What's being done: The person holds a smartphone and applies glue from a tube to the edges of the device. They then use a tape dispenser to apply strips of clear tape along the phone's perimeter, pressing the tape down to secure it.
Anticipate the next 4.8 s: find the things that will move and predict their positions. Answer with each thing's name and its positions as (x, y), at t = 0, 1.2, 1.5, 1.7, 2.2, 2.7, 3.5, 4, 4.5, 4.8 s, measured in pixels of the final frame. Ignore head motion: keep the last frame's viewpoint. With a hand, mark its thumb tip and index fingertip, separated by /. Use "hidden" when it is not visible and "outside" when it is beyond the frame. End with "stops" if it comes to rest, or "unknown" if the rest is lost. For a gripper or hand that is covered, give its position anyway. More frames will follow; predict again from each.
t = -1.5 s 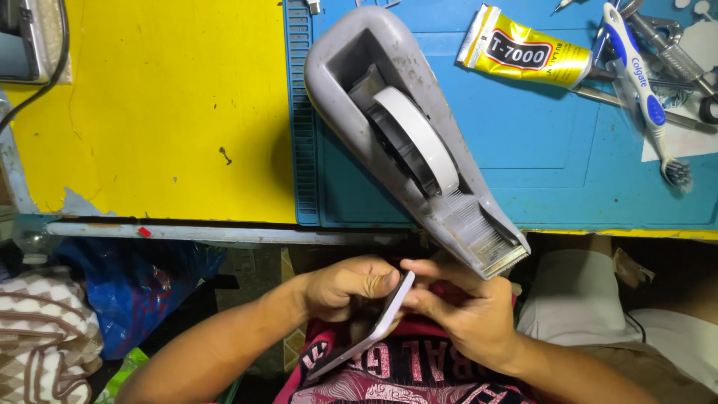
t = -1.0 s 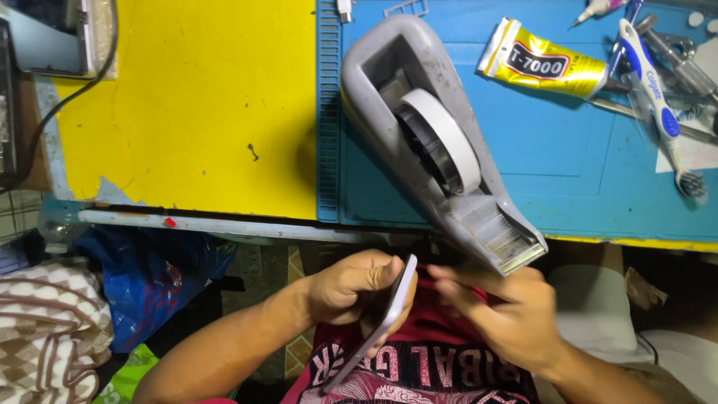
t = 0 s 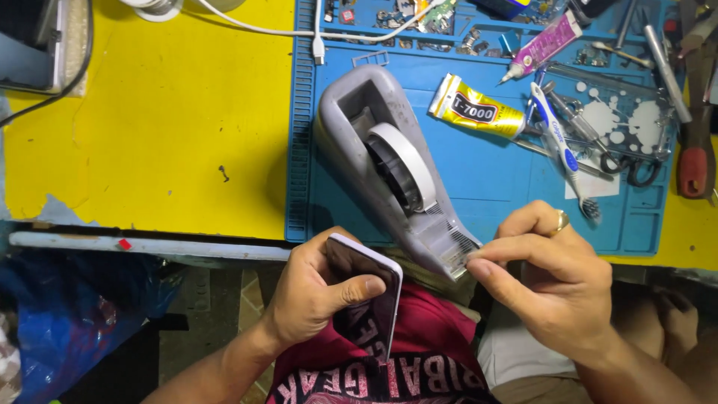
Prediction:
smartphone: (366, 294) (386, 306) (379, 307) (378, 304) (382, 306) (379, 322) (379, 325) (363, 310) (365, 300) (370, 300)
left hand: (382, 284)/(366, 266) (411, 291)/(407, 273) (408, 293)/(403, 270) (409, 298)/(402, 269) (412, 295)/(405, 274) (408, 294)/(414, 286) (383, 307)/(401, 289) (365, 284)/(375, 250) (371, 294)/(369, 271) (377, 295)/(385, 256)
right hand: (471, 261)/(478, 259) (439, 311)/(443, 315) (423, 311)/(428, 312) (420, 311)/(425, 311) (421, 311)/(429, 312) (418, 310)/(421, 308) (480, 279)/(498, 263) (459, 259)/(464, 250) (474, 278)/(478, 271) (484, 291)/(488, 286)

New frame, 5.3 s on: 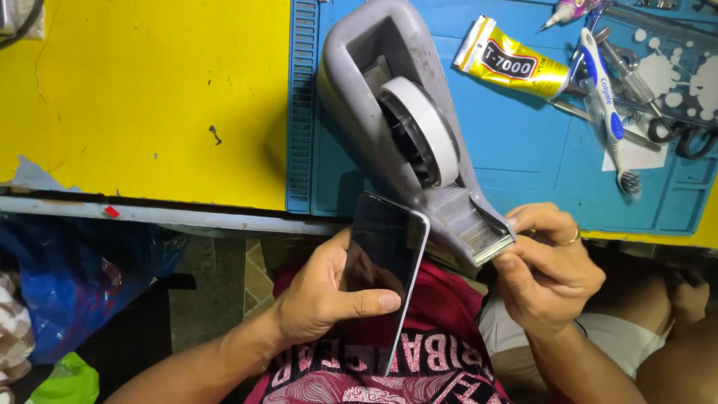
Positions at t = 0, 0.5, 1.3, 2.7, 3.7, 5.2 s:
smartphone: (381, 278) (382, 280) (380, 278) (376, 303) (363, 262) (364, 262)
left hand: (395, 301)/(396, 250) (392, 306)/(395, 251) (389, 310)/(388, 255) (374, 270)/(388, 283) (358, 290)/(368, 261) (370, 312)/(373, 257)
right hand: (502, 252)/(500, 249) (423, 320)/(426, 324) (406, 316)/(411, 321) (376, 323)/(403, 310) (488, 240)/(491, 227) (506, 252)/(498, 249)

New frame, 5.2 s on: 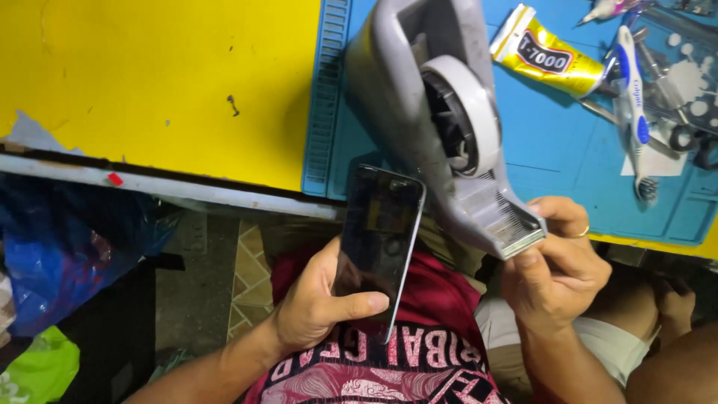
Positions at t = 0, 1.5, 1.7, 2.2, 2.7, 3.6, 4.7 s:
smartphone: (378, 249) (376, 246) (377, 248) (371, 252) (362, 253) (361, 252) (355, 280)
left hand: (383, 301)/(386, 245) (376, 302)/(377, 241) (379, 296)/(377, 246) (362, 269)/(377, 247) (345, 259)/(361, 243) (335, 265)/(355, 237) (363, 261)/(370, 216)
right hand: (525, 249)/(514, 245) (393, 307)/(402, 313) (393, 307)/(402, 313) (391, 310)/(391, 308) (354, 299)/(375, 294) (388, 275)/(382, 249) (529, 247)/(517, 213)

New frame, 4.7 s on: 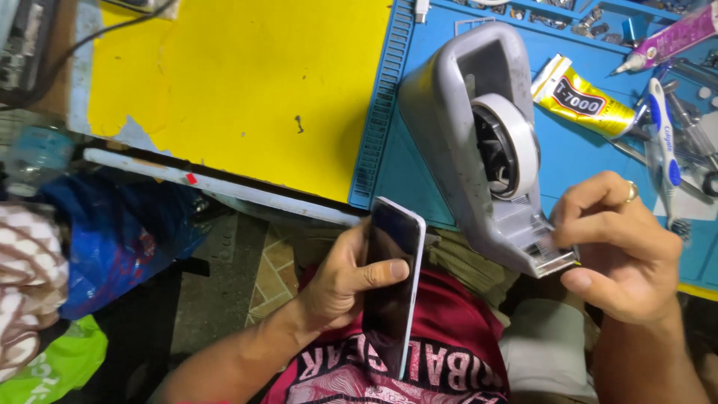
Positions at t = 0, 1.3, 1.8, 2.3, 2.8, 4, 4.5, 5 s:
smartphone: (394, 286) (433, 286) (429, 287) (423, 282) (422, 284) (412, 280) hidden hidden
blue and white toothbrush: (666, 155) (666, 155) (666, 155) (666, 155) (666, 155) (666, 155) (697, 112) (703, 105)
left hand: (404, 268)/(410, 230) (456, 284)/(448, 249) (454, 283)/(442, 254) (449, 285)/(433, 249) (448, 292)/(432, 249) (414, 310)/(414, 291) unknown
right hand: (562, 269)/(550, 238) (559, 279)/(547, 275) (489, 303)/(484, 307) (460, 306)/(458, 307) (459, 307)/(458, 305) (471, 310)/(503, 323) (691, 153)/(691, 138) (677, 162)/(685, 148)

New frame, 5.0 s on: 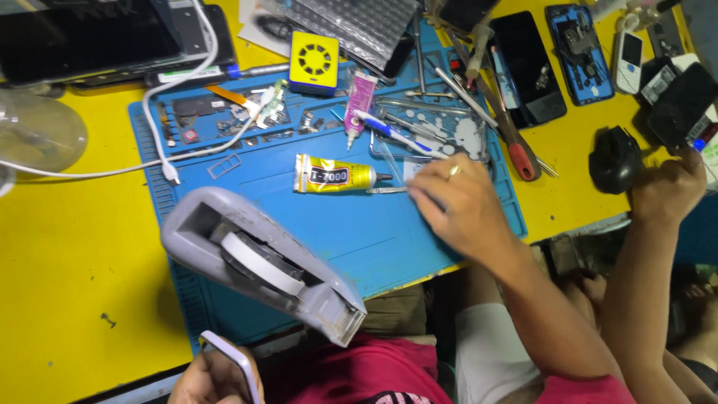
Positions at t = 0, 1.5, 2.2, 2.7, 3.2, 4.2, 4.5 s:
smartphone: hidden outside (251, 398) (273, 381) (290, 378) (291, 381) (283, 383)
razor blade: hidden hidden hidden (334, 324) (343, 366) (339, 375) (347, 367)
right hand: (412, 192)/(409, 181) (135, 250)/(142, 231) (229, 128)/(225, 130) (334, 328)/(319, 306) (340, 360)/(330, 351) (333, 365)/(329, 360) (341, 352)/(333, 346)

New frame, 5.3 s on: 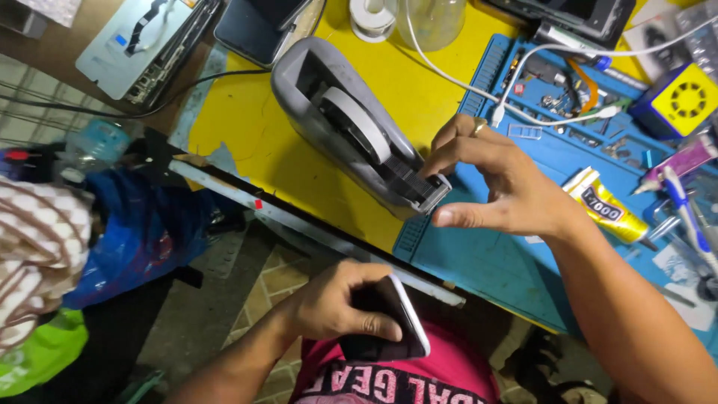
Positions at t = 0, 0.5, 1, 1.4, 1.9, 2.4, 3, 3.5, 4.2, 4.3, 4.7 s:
smartphone: (385, 320) (370, 302) (375, 298) (373, 295) (403, 321) (421, 338) (424, 341) (426, 341) (424, 342) (424, 338) (433, 341)
left hand: (399, 333)/(395, 312) (386, 306)/(377, 293) (392, 303)/(380, 293) (391, 302)/(379, 293) (419, 351)/(397, 324) (438, 379)/(400, 332) (444, 361)/(411, 334) (445, 375)/(399, 328) (430, 356)/(427, 339) (430, 338)/(427, 335) (447, 326)/(441, 329)
right hand: (437, 222)/(422, 179) (435, 203)/(433, 193) (460, 221)/(457, 218) (449, 208)/(445, 204) (456, 323)/(460, 329) (448, 374)/(458, 377) (453, 377)/(460, 377) (453, 373)/(457, 377) (433, 351)/(460, 349) (434, 343)/(462, 332) (468, 312)/(486, 306)

